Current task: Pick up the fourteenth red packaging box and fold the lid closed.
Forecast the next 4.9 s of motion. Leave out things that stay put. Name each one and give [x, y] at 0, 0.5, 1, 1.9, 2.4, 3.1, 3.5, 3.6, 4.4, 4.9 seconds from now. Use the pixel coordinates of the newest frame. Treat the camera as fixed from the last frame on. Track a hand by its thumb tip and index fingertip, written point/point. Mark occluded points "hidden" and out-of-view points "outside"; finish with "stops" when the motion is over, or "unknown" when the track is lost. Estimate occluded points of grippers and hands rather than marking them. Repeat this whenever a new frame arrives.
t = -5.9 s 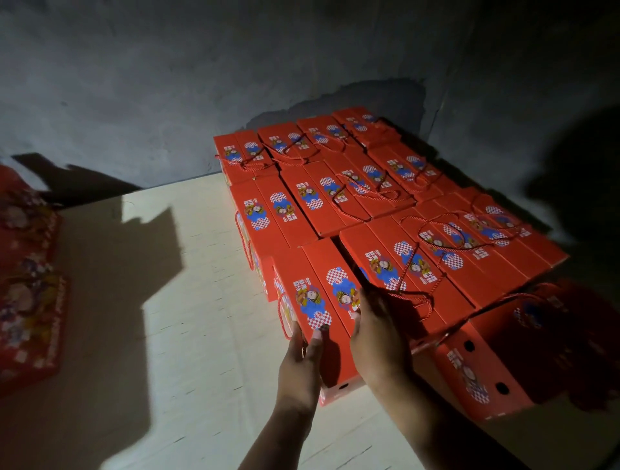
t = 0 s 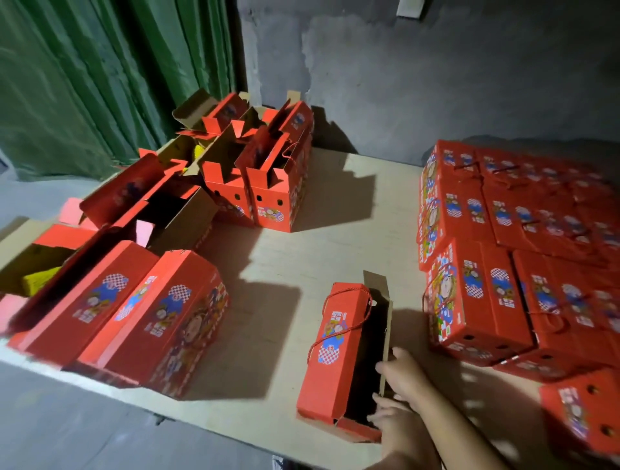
red fruit gift box: [347, 359] [346, 358] [348, 357] [344, 355] [356, 370] [363, 377] [360, 374] [367, 377] [366, 386] [368, 385]
red fruit gift box: [160, 320] [164, 321] [164, 321] [229, 321] [245, 316] stops
right hand: [381, 368]/[381, 363] [378, 387]/[382, 385] [378, 386]/[378, 396] [381, 391]/[383, 386] [393, 412]/[391, 405] [391, 421]/[393, 413] [389, 420]/[393, 411] [397, 416]/[399, 410] [392, 432]/[383, 427] [338, 431]/[335, 423]

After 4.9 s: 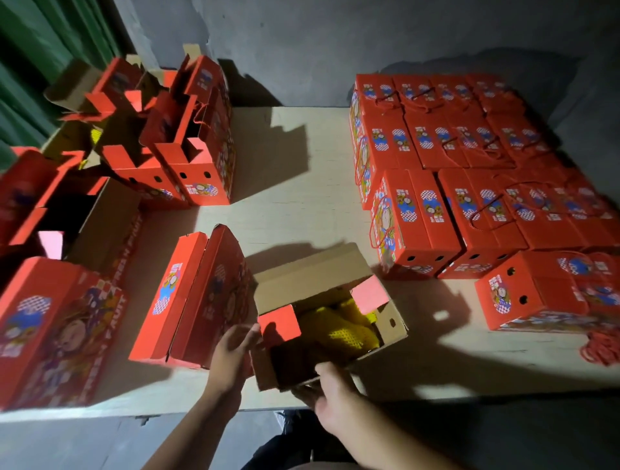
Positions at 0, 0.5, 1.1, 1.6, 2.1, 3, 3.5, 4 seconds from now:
left hand: [259, 323]/[263, 328] [258, 345]/[268, 344] [283, 363]/[272, 320] [289, 364]/[275, 328] [278, 370]/[273, 324] [267, 349]/[266, 316] [277, 380]/[277, 322] [272, 374]/[277, 336]
right hand: [310, 372]/[307, 366] [294, 349]/[287, 349] [398, 350]/[388, 362] [456, 309]/[432, 296] [385, 346]/[366, 323] [388, 342]/[397, 307] [360, 367]/[371, 318] [378, 379]/[379, 339]

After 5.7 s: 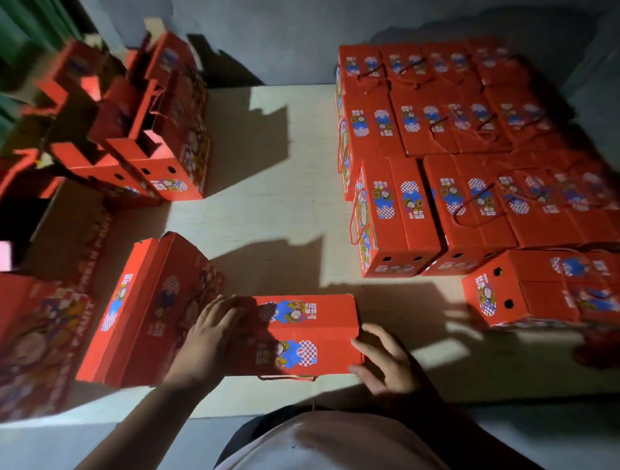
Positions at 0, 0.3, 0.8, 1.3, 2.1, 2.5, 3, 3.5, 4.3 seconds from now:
red fruit gift box: hidden [295, 335] [299, 337] [289, 335] [288, 336] [290, 334] [289, 342] [284, 344] [258, 332]

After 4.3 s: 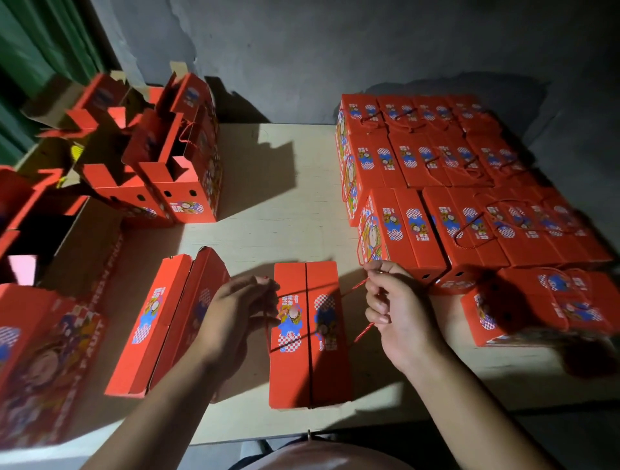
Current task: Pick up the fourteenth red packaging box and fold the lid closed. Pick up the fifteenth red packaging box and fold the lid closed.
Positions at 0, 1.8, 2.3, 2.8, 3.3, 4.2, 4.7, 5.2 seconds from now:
red fruit gift box: [309, 332] hidden hidden hidden hidden [327, 131] stops

